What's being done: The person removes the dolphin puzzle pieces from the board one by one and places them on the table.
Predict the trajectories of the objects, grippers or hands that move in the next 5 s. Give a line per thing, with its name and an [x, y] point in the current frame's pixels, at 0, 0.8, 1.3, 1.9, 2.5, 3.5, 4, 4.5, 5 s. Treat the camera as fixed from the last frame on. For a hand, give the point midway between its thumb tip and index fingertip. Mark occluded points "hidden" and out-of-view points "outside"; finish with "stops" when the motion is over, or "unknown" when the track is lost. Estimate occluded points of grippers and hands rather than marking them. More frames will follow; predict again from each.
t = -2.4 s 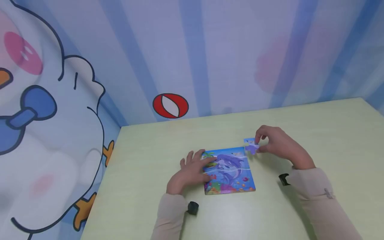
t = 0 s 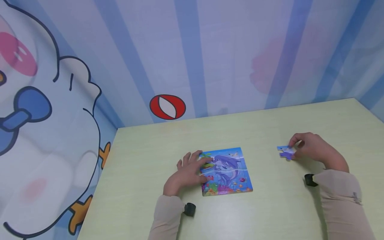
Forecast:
right hand: [282, 150] [273, 141] [259, 141] [251, 140] [236, 150] [227, 157] [227, 154] [227, 153] [229, 151]

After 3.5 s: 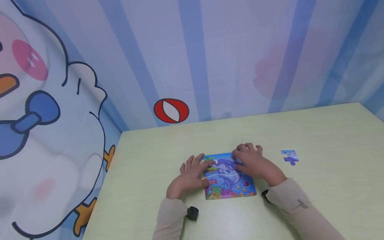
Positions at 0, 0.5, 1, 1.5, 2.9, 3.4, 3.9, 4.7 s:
edge puzzle piece with dolphin's back: [226, 161] [225, 161] [225, 160] [227, 156] [250, 146] [259, 145] [266, 148] [270, 155]
right hand: [230, 160] [230, 158] [230, 156] [232, 154] [255, 144] [263, 143] [269, 147] [273, 152]

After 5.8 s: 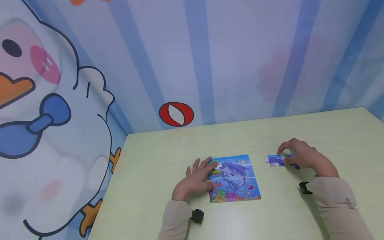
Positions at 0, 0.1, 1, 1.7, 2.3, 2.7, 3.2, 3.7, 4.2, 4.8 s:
corner puzzle piece with palm tree: [217, 166] [217, 166] [217, 166] [217, 166] [217, 166] [217, 166] [216, 166] [216, 166] [220, 165] [231, 163]
right hand: [274, 155] [272, 154] [249, 146] [226, 163] [220, 166] [219, 168] [218, 167] [220, 166] [223, 165] [234, 163]

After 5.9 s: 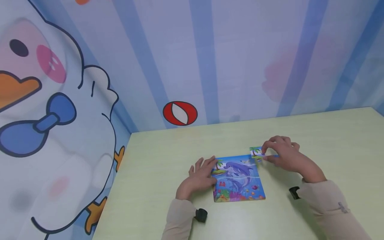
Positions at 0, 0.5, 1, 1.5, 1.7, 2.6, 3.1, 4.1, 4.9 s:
corner puzzle piece with palm tree: [257, 154] [260, 159] stops
blue edge puzzle piece with dolphin's tail: [252, 176] [252, 176] [252, 176] [252, 176] [252, 176] [252, 176] [248, 175] [250, 173] [257, 166]
left hand: [214, 165] [214, 165] [213, 164] [216, 165] [217, 165] [221, 165] [221, 165] [222, 164] [219, 167]
right hand: [258, 154] [261, 158] [261, 160] [253, 164] [249, 166] [245, 174] [245, 173] [245, 171] [254, 166]

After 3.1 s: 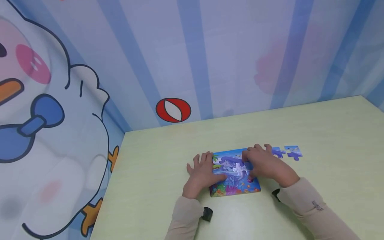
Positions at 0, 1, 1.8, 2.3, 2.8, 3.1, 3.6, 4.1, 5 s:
blue edge puzzle piece with dolphin's tail: [244, 169] [245, 167] [252, 160] [267, 156] [288, 154] [296, 157] [299, 162] [301, 167] [300, 168]
right hand: [240, 167] [240, 165] [249, 160] [264, 155] [284, 152] [291, 155] [296, 160] [298, 164] [296, 161]

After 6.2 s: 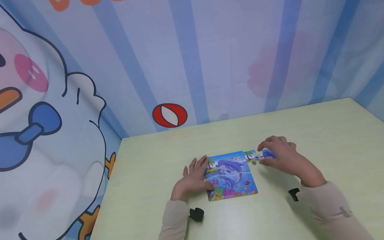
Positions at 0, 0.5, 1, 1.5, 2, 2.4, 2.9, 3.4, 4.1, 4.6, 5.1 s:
center puzzle piece with purple dolphin: [230, 175] [230, 175] [230, 175] [229, 174] [227, 172] [227, 171] [231, 171] [246, 168] [263, 168] [274, 171] [276, 172]
right hand: [253, 154] [236, 168] [231, 177] [230, 175] [229, 173] [229, 172] [233, 171] [246, 168] [264, 166] [275, 167] [277, 168]

